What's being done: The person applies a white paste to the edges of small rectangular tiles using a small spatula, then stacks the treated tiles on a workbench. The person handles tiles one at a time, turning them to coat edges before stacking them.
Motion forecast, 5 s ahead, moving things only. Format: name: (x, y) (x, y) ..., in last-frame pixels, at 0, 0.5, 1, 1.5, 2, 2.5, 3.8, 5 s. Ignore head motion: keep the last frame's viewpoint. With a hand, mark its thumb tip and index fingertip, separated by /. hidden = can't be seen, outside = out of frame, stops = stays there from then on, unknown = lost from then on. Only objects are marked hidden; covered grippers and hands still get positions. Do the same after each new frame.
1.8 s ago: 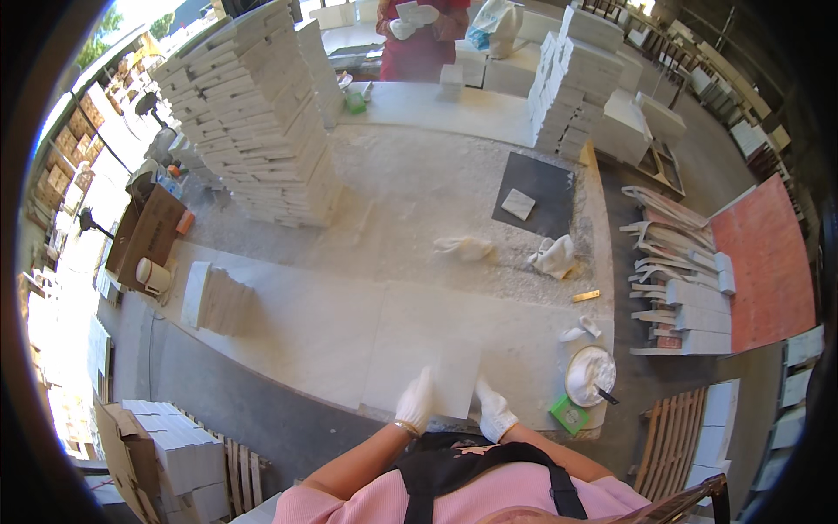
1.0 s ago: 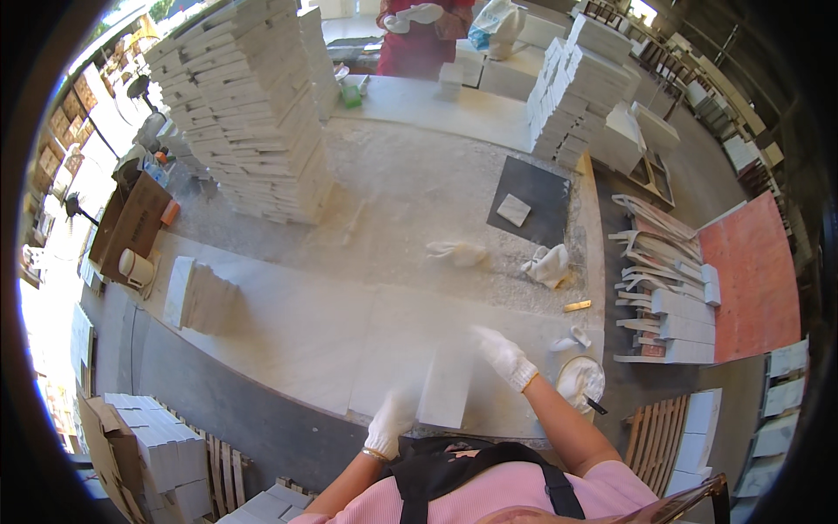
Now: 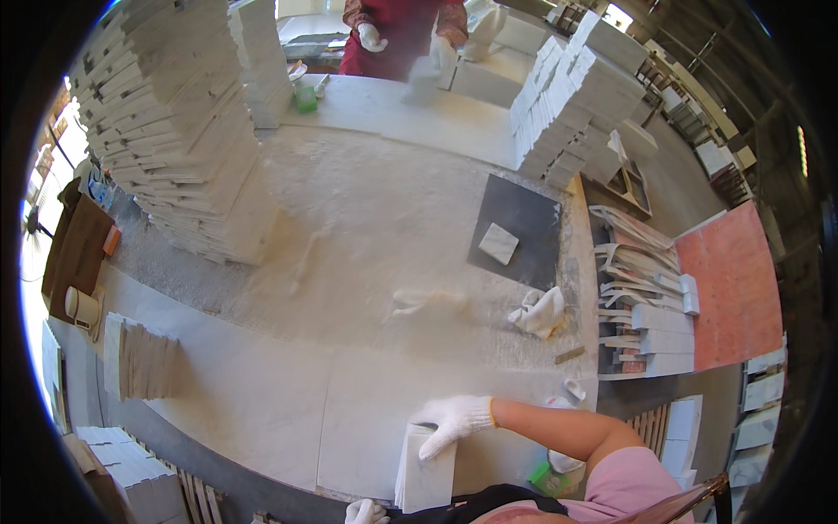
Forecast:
stack of white marble tiles: (427, 469) (425, 468) (424, 466) (423, 466) (427, 450) (426, 439) (405, 485) (407, 447)
left hand: (363, 490)/(365, 489) (362, 482)/(363, 486) (365, 485)/(367, 490) (359, 489)/(364, 493) (371, 498)/(375, 490) (416, 489)/(402, 473) (395, 520)/(366, 482) (405, 486)/(338, 433)
right hand: (423, 457)/(420, 436) (422, 461)/(421, 440) (422, 461)/(421, 441) (419, 454)/(416, 439) (424, 434)/(417, 421) (423, 428)/(413, 415) (409, 483)/(393, 438) (445, 474)/(440, 400)

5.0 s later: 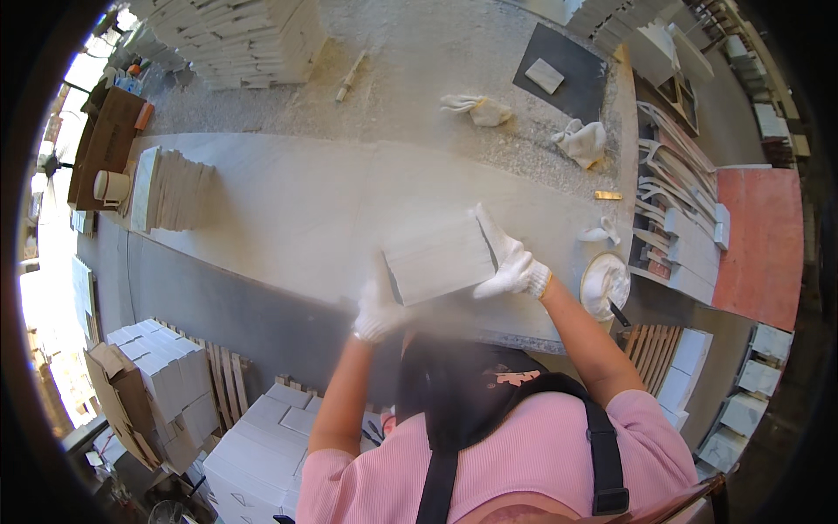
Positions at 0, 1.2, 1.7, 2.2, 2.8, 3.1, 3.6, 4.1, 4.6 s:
stack of white marble tiles: (439, 262) (437, 264) (436, 257) (530, 299) (653, 356) (662, 347) (683, 336) (709, 320) (722, 235)
left hand: (432, 308)/(369, 241) (430, 303)/(381, 236) (424, 305)/(384, 233) (503, 356)/(466, 255) (641, 396)/(616, 322) (656, 381)/(633, 312) (685, 360)/(664, 312) (722, 335)/(694, 298) (727, 233)/(690, 205)
right hand: (475, 295)/(478, 209) (477, 282)/(473, 219) (473, 294)/(466, 219) (563, 348)/(570, 252) (677, 377)/(670, 309) (682, 367)/(672, 307) (697, 345)/(684, 303) (720, 321)/(702, 291) (740, 235)/(718, 218)

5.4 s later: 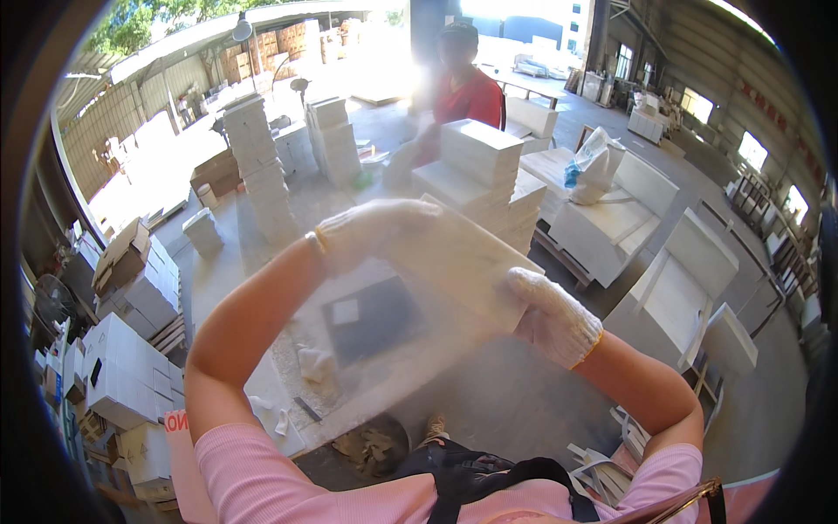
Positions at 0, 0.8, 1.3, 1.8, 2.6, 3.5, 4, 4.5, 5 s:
stack of white marble tiles: (458, 266) (470, 173) (480, 176) (476, 167) (477, 175) (460, 185) (450, 183) (462, 196) (468, 184)
left hand: (428, 213)/(439, 220) (438, 164)/(467, 131) (438, 169)/(474, 135) (440, 115)/(446, 134) (432, 190)/(430, 170) (399, 156)/(385, 149) (391, 148)/(397, 151) (415, 169)/(415, 170) (426, 191)/(433, 178)
right hand: (514, 276)/(486, 270) (503, 148)/(494, 171) (512, 147)/(498, 184) (520, 149)/(496, 203) (528, 194)/(534, 177) (503, 133)/(470, 149) (503, 125)/(464, 136) (514, 238)/(530, 176) (477, 218)/(497, 167)

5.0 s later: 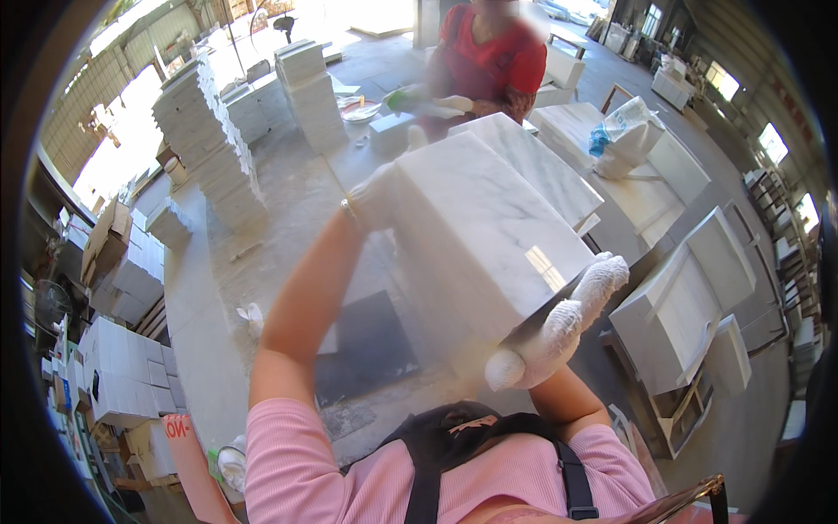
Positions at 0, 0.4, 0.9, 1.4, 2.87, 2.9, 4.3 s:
stack of white marble tiles: (487, 229) (497, 225) (494, 213) (494, 209) (447, 209) (447, 209) (461, 203)
left hand: (420, 199)/(431, 179) (430, 206)/(439, 185) (436, 203)/(449, 182) (448, 203)/(461, 184) (356, 140)/(363, 81) (354, 140)/(364, 82) (401, 87)/(471, 120)
right hand: (496, 365)/(559, 296) (479, 368)/(560, 296) (466, 347)/(547, 273) (470, 344)/(543, 264) (436, 205)/(474, 149) (432, 216)/(474, 156) (529, 186)/(540, 135)

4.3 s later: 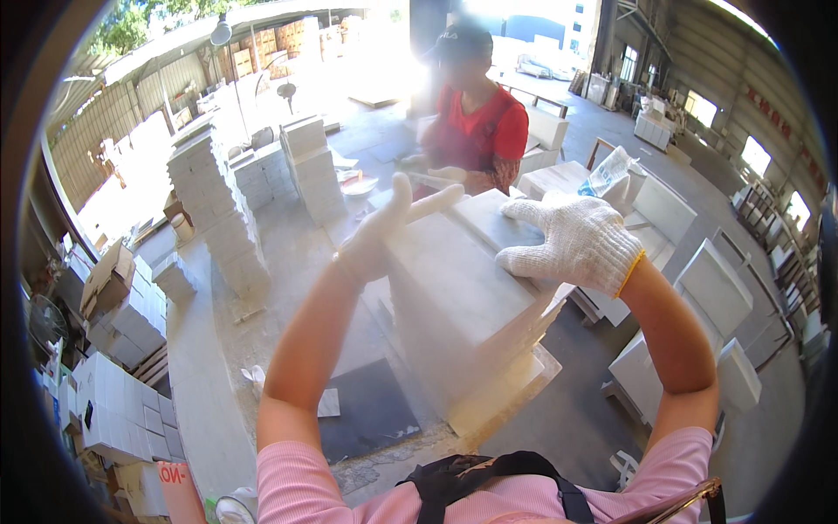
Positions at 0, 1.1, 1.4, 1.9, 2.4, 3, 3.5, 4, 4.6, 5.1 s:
stack of white marble tiles: (452, 278) (445, 277) (443, 279) (440, 279) (440, 279) (438, 279) (430, 280) (449, 281) (467, 279) (467, 279)
left hand: (397, 175)/(458, 201) (380, 175)/(439, 200) (381, 176)/(433, 201) (347, 212)/(368, 176) (474, 294)/(446, 221) (423, 320)/(376, 209) (373, 259)/(382, 248) (372, 254)/(356, 183) (324, 292)/(304, 204) (374, 437)/(424, 423)
right hand: (508, 260)/(518, 212) (477, 190)/(459, 192) (477, 189)/(458, 194) (476, 189)/(453, 187) (462, 197)/(437, 193) (472, 186)/(438, 179) (498, 211)/(471, 186) (487, 228)/(465, 182) (568, 184)/(511, 168) (626, 353)/(598, 348)

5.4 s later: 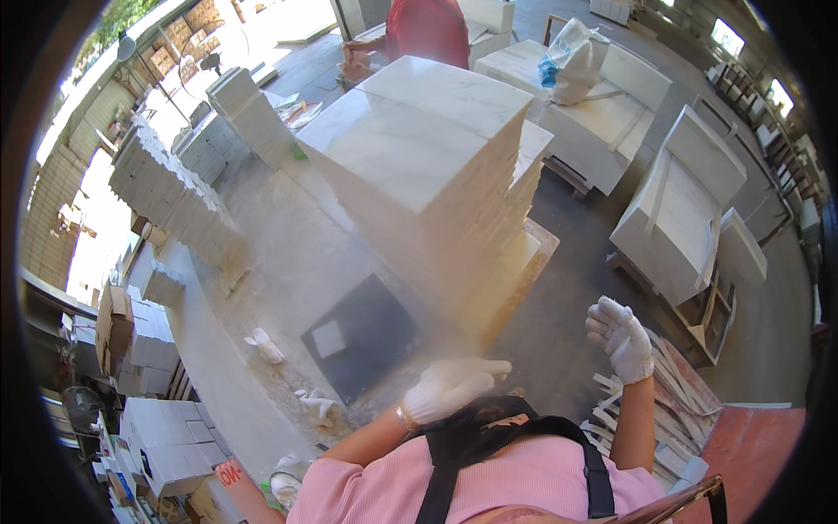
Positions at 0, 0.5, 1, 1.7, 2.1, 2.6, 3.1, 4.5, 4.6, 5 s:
left hand: (487, 380)/(498, 366) (568, 441)/(567, 420) (623, 491)/(617, 473) (627, 445)/(626, 433) (628, 462)/(628, 449) (613, 475)/(631, 460) (594, 472)/(605, 481) (586, 469)/(590, 476) stops
right hand: (631, 309)/(605, 301) (649, 416)/(631, 402) (631, 504)/(623, 489) outside/(542, 516) (508, 521)/(500, 516) outside outside/(532, 522) (541, 513)/(535, 505) stops

